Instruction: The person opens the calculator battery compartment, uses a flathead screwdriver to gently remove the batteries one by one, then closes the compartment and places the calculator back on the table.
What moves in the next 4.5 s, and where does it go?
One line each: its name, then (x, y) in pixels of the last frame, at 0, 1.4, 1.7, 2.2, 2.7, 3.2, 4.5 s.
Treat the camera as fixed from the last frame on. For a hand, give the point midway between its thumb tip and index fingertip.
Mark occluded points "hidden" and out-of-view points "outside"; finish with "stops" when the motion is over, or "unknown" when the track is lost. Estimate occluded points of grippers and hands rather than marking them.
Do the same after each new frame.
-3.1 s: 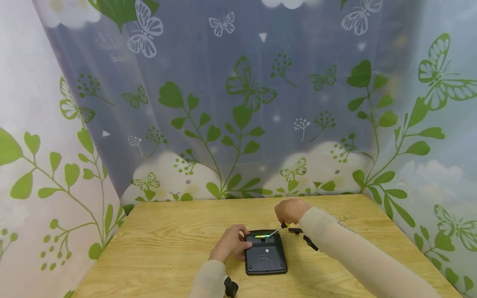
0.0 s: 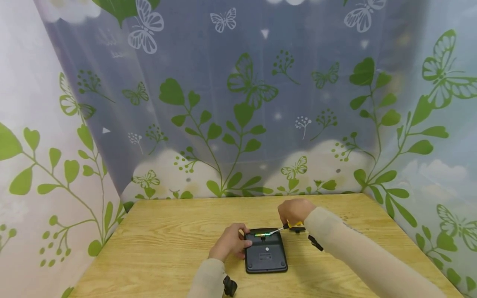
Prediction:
yellow-handled flathead screwdriver: (288, 226) (282, 223) (280, 224) (277, 223) (278, 223) (284, 224) (285, 224)
right hand: (286, 221) (283, 217) (277, 215) (270, 215) (274, 214) (283, 218) (286, 219)

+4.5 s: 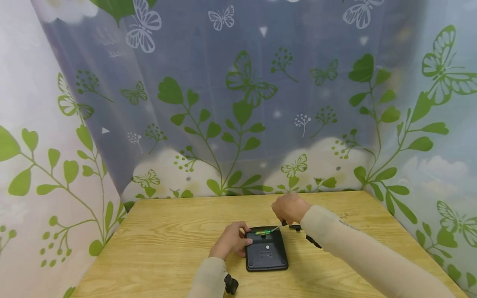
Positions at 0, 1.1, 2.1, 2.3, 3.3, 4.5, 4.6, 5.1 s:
right hand: (286, 218) (276, 215) (285, 217) (286, 218) (286, 221) stops

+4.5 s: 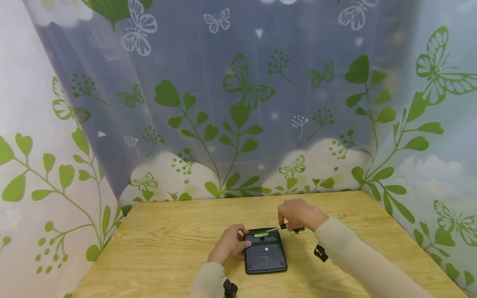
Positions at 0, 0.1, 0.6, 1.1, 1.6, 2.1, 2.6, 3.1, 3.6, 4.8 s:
yellow-handled flathead screwdriver: (285, 226) (285, 226) (285, 224) (297, 224) (306, 225) (317, 222) (327, 222) (334, 223) (339, 223) (328, 215)
right hand: (283, 225) (282, 225) (282, 223) (294, 224) (302, 222) (313, 218) (322, 218) (330, 218) (332, 219) (323, 210)

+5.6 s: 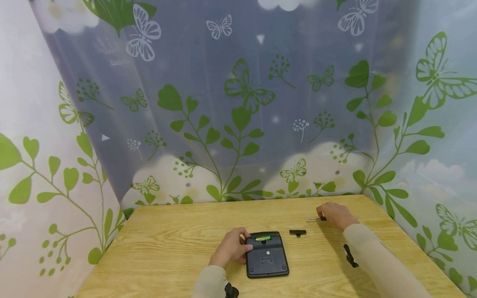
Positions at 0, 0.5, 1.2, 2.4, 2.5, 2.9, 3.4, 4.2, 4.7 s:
yellow-handled flathead screwdriver: (325, 219) (328, 219) (334, 220) (337, 220) stops
right hand: (319, 214) (322, 214) (328, 215) (330, 216) (329, 216) (312, 208) (286, 214) (266, 227) (262, 231)

